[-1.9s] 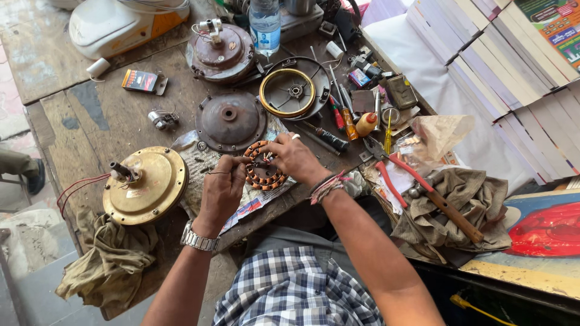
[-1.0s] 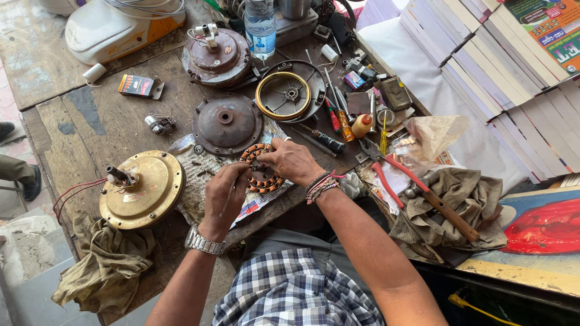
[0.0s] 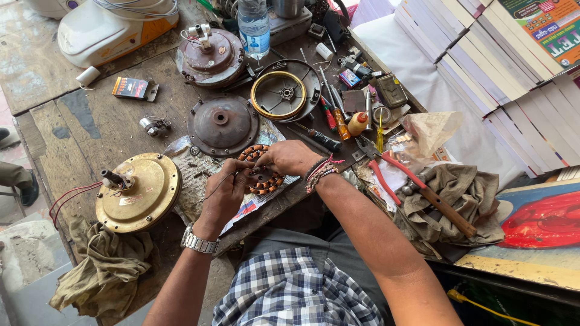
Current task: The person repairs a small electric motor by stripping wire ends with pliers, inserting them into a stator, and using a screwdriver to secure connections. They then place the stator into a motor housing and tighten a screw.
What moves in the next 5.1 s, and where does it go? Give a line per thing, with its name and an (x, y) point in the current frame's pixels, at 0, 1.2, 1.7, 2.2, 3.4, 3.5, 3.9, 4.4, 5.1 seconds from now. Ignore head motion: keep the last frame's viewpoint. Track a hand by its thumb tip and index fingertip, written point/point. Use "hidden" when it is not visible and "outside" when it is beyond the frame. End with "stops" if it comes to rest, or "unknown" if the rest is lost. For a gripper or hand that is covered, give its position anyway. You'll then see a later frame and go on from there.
thin piece of wire: (217, 188) (214, 190) (214, 185) (214, 190) (214, 204) (213, 204) (216, 204) (225, 204) (244, 190)
left hand: (249, 171)/(250, 167) (248, 170)/(244, 169) (250, 172)/(246, 168) (249, 172)/(243, 171) (231, 191)/(233, 184) (234, 191)/(237, 186) (251, 193)/(254, 190) (261, 194)/(264, 190) (271, 181)/(271, 175)
right hand: (270, 170)/(258, 166) (264, 166)/(264, 161) (263, 165)/(262, 161) (266, 171)/(262, 165) (266, 199)/(263, 188) (262, 197)/(260, 187) (266, 193)/(267, 188) (270, 194)/(270, 191) (289, 180)/(281, 183)

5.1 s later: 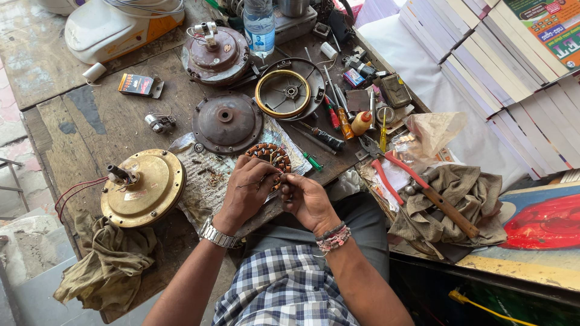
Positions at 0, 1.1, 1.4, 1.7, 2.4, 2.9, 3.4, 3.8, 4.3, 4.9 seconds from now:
copper-wound stator with shaft: (267, 167) (268, 166) (267, 166) (267, 166) (267, 165) (269, 165) (268, 167) (269, 165) (266, 165) (300, 198)
thin piece of wire: (248, 185) (250, 187) (247, 187) (247, 188) (248, 190) (264, 188) hidden hidden hidden hidden
left hand: (276, 177)/(275, 171) (276, 179)/(279, 172) (276, 178)/(276, 172) (276, 177)/(276, 170) (275, 177)/(277, 171) (276, 183)/(280, 176) (259, 168)/(258, 161) (239, 162)/(242, 163) (253, 176)/(242, 158) (283, 174)/(288, 169)
right hand: (293, 176)/(285, 179) (291, 173)/(286, 175) (287, 178)/(292, 170) (283, 178)/(284, 176) (283, 177)/(288, 169) (289, 180)/(287, 182) (395, 153)/(393, 156) (392, 119)/(396, 113) (336, 191)/(337, 182) (336, 189)/(299, 183)

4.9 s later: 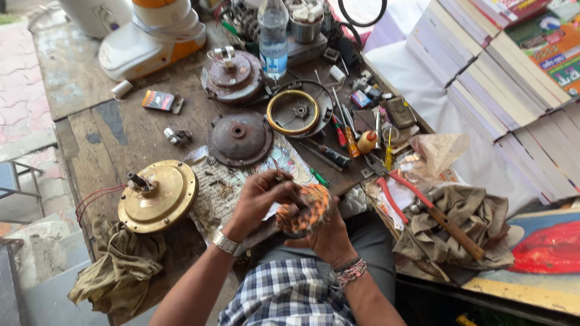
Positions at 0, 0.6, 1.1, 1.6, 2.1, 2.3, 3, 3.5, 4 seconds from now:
copper-wound stator with shaft: (303, 209) (317, 215) (316, 215) (288, 171) (301, 159) (306, 157) (292, 149) stops
pink-handled knife: hidden hidden hidden hidden hidden hidden hidden (400, 154) (249, 179)
left hand: (287, 185)/(293, 180) (268, 169)/(281, 174) (274, 180)/(288, 186) (289, 168)/(286, 162) (290, 168)/(284, 155) (283, 176)/(274, 158) (238, 163)/(223, 150) (223, 137)/(196, 136) (228, 133)/(208, 134)
right hand: (338, 202)/(303, 195) (335, 215)/(316, 200) (323, 223)/(327, 198) (316, 201)/(325, 185) (329, 175)/(336, 168) (337, 178)/(342, 171) (371, 143)/(381, 140) (395, 164)/(395, 170) (255, 189)/(256, 184)

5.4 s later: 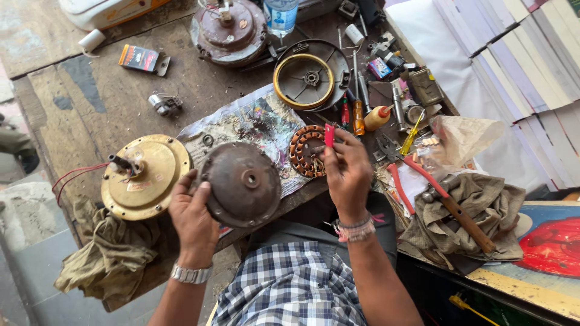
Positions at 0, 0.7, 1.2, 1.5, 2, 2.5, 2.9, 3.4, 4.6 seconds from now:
pink-handled knife: (329, 137) (270, 180) (272, 180) (270, 177) (267, 187) (257, 179) (267, 177) (263, 174) (268, 168)
left hand: (204, 182)/(196, 168) (228, 176)/(222, 168) (223, 175)/(219, 170) (226, 178)/(222, 170) (228, 177)/(224, 171) (231, 178)/(226, 169) (227, 174)/(223, 166) stops
right hand: (328, 150)/(329, 145) (276, 193)/(274, 182) (275, 187)/(275, 179) (275, 185)/(276, 179) (276, 198)/(275, 188) (265, 194)/(264, 185) (276, 180)/(275, 173) (272, 178)/(269, 170) (272, 174)/(272, 170)

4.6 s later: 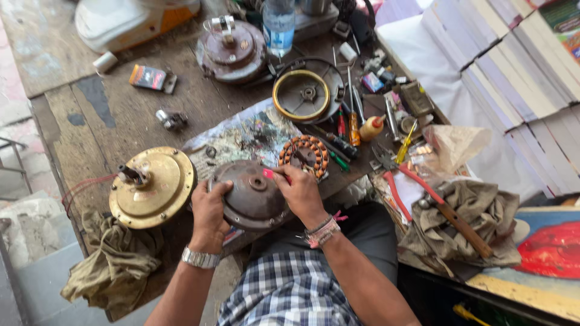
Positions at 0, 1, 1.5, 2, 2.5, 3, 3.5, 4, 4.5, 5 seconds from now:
copper-wound stator with shaft: (304, 158) (304, 158) (304, 158) (304, 158) (304, 158) (304, 158) (304, 158) (304, 158) (304, 158) (312, 168)
dark brown domed motor cover: (249, 195) (248, 193) (249, 192) (247, 193) (246, 194) (247, 193) (218, 118) (237, 111) (237, 148) (241, 159)
pink-handled knife: (269, 174) (255, 180) (264, 182) (254, 181) (266, 179) (259, 175) (282, 184) (332, 185) (387, 140) (387, 140)
left hand: (228, 182)/(226, 175) (227, 179)/(223, 170) (225, 179)/(224, 174) (226, 178)/(224, 171) (225, 178)/(222, 172) (226, 177)/(223, 169) (225, 141)/(212, 121) (236, 134)/(229, 113) (237, 172)/(232, 152) (248, 184)/(248, 167)
right hand: (272, 179)/(273, 176) (269, 180)/(260, 175) (270, 179)/(265, 177) (269, 178)/(261, 176) (269, 178)/(266, 175) (269, 175)/(268, 171) (287, 190)/(287, 183) (334, 190)/(337, 181) (335, 169)/(341, 159) (326, 173)/(322, 168)

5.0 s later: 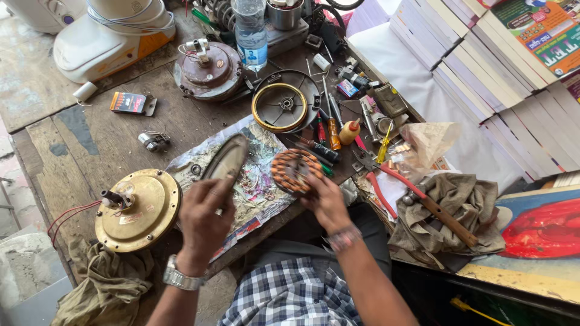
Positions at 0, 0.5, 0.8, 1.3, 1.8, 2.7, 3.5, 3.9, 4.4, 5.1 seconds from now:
copper-wound stator with shaft: (296, 172) (353, 195) (326, 203) (291, 236) (313, 237) (346, 213) (365, 220) (352, 216) (338, 203) (322, 203)
dark brown domed motor cover: (224, 168) (276, 174) (280, 174) (280, 174) (280, 174) (282, 162) (277, 165) (292, 168) (302, 174) (313, 187)
left hand: (234, 193)/(232, 175) (290, 206)/(298, 189) (314, 223)/(300, 187) (268, 221)/(272, 220) (265, 201)/(271, 209) (269, 196)/(269, 188) (263, 198)/(265, 190) (272, 199)/(272, 186) (280, 208)/(278, 191) (278, 218)/(280, 191)
right hand: (312, 177)/(308, 172) (369, 206)/(364, 197) (340, 212)/(336, 203) (333, 217)/(284, 214) (337, 239)/(315, 203) (319, 237)/(367, 178) (392, 219)/(373, 188) (348, 220)/(370, 181) (342, 197)/(350, 175) (357, 188)/(317, 179)

